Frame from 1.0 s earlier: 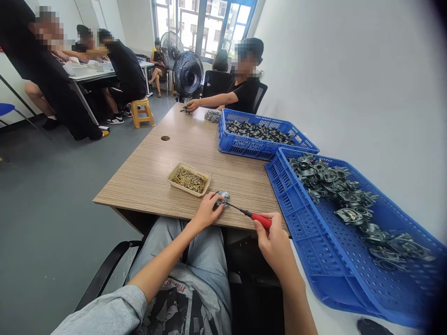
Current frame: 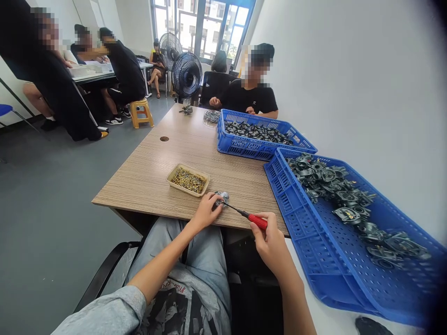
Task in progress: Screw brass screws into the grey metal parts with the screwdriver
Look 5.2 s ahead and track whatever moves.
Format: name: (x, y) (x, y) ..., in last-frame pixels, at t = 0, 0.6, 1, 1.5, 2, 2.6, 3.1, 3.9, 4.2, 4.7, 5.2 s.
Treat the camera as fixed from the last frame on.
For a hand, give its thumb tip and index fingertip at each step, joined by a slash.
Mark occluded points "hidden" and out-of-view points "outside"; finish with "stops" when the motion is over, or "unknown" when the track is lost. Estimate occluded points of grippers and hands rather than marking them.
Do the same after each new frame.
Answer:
red-handled screwdriver: (251, 218) (250, 217) (252, 217) (252, 216) (252, 216) (253, 217) (252, 217) (253, 202) (242, 197) hidden hidden
left hand: (222, 205)/(224, 200) (222, 205)/(224, 200) (222, 205)/(224, 200) (222, 205)/(224, 201) (222, 204)/(224, 200) (222, 205)/(224, 200) (222, 205)/(224, 200) (220, 203)/(219, 188) (221, 203)/(218, 190) (221, 203)/(218, 196) (218, 202)/(214, 187)
right hand: (253, 222)/(255, 218) (252, 223)/(254, 217) (253, 220)/(256, 218) (254, 219)/(258, 221) (254, 218)/(259, 222) (254, 218)/(259, 222) (254, 218)/(259, 222) (252, 206)/(253, 199) (244, 195)/(249, 189) (211, 186)/(218, 190) (214, 185)/(222, 190)

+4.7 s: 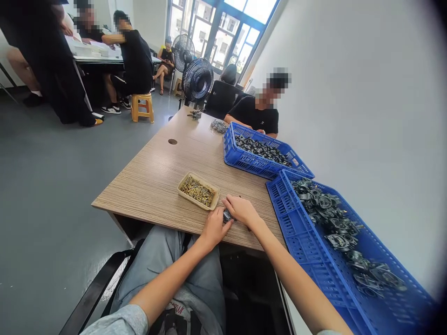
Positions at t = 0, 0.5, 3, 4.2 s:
left hand: (231, 220)/(228, 211) (229, 218)/(226, 202) (231, 220)/(232, 207) (231, 220)/(233, 207)
right hand: (223, 201)/(228, 205) (226, 199)/(230, 204) outside (309, 210)/(316, 221)

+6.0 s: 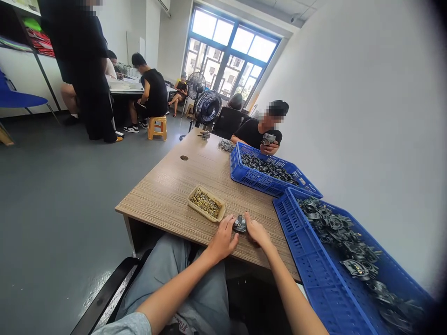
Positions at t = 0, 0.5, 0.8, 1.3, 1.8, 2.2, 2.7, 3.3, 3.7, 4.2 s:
red-handled screwdriver: (256, 231) (256, 231) (256, 231) (256, 231) (256, 231) (256, 231) (256, 231) (256, 231) (262, 232) (272, 245)
left hand: (237, 235)/(238, 219) (214, 208)/(215, 204) (202, 206)/(198, 204) (206, 202)/(205, 202) (244, 222)/(244, 222) (243, 221)/(244, 221) (244, 227)/(244, 225) (245, 230)/(245, 227) (241, 230)/(242, 226) (240, 230)/(241, 226)
right hand: (245, 213)/(245, 227) (272, 229)/(266, 242) (278, 235)/(269, 244) (280, 236)/(270, 245) (283, 237)/(271, 245) (280, 236)/(270, 245) (281, 236)/(271, 246) (267, 234)/(265, 240) (262, 235)/(265, 237) (278, 255)/(274, 245)

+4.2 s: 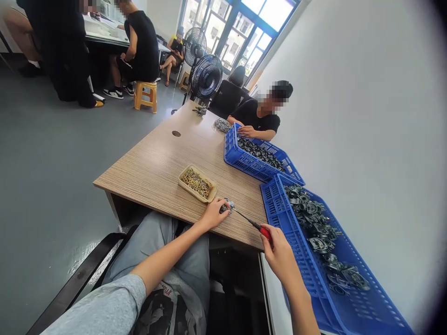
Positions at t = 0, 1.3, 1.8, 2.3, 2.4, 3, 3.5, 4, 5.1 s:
right hand: (263, 235)/(260, 227) (261, 231)/(256, 223) (261, 230)/(257, 221) (257, 229)/(260, 223) (258, 231)/(261, 227) (261, 235)/(264, 235) stops

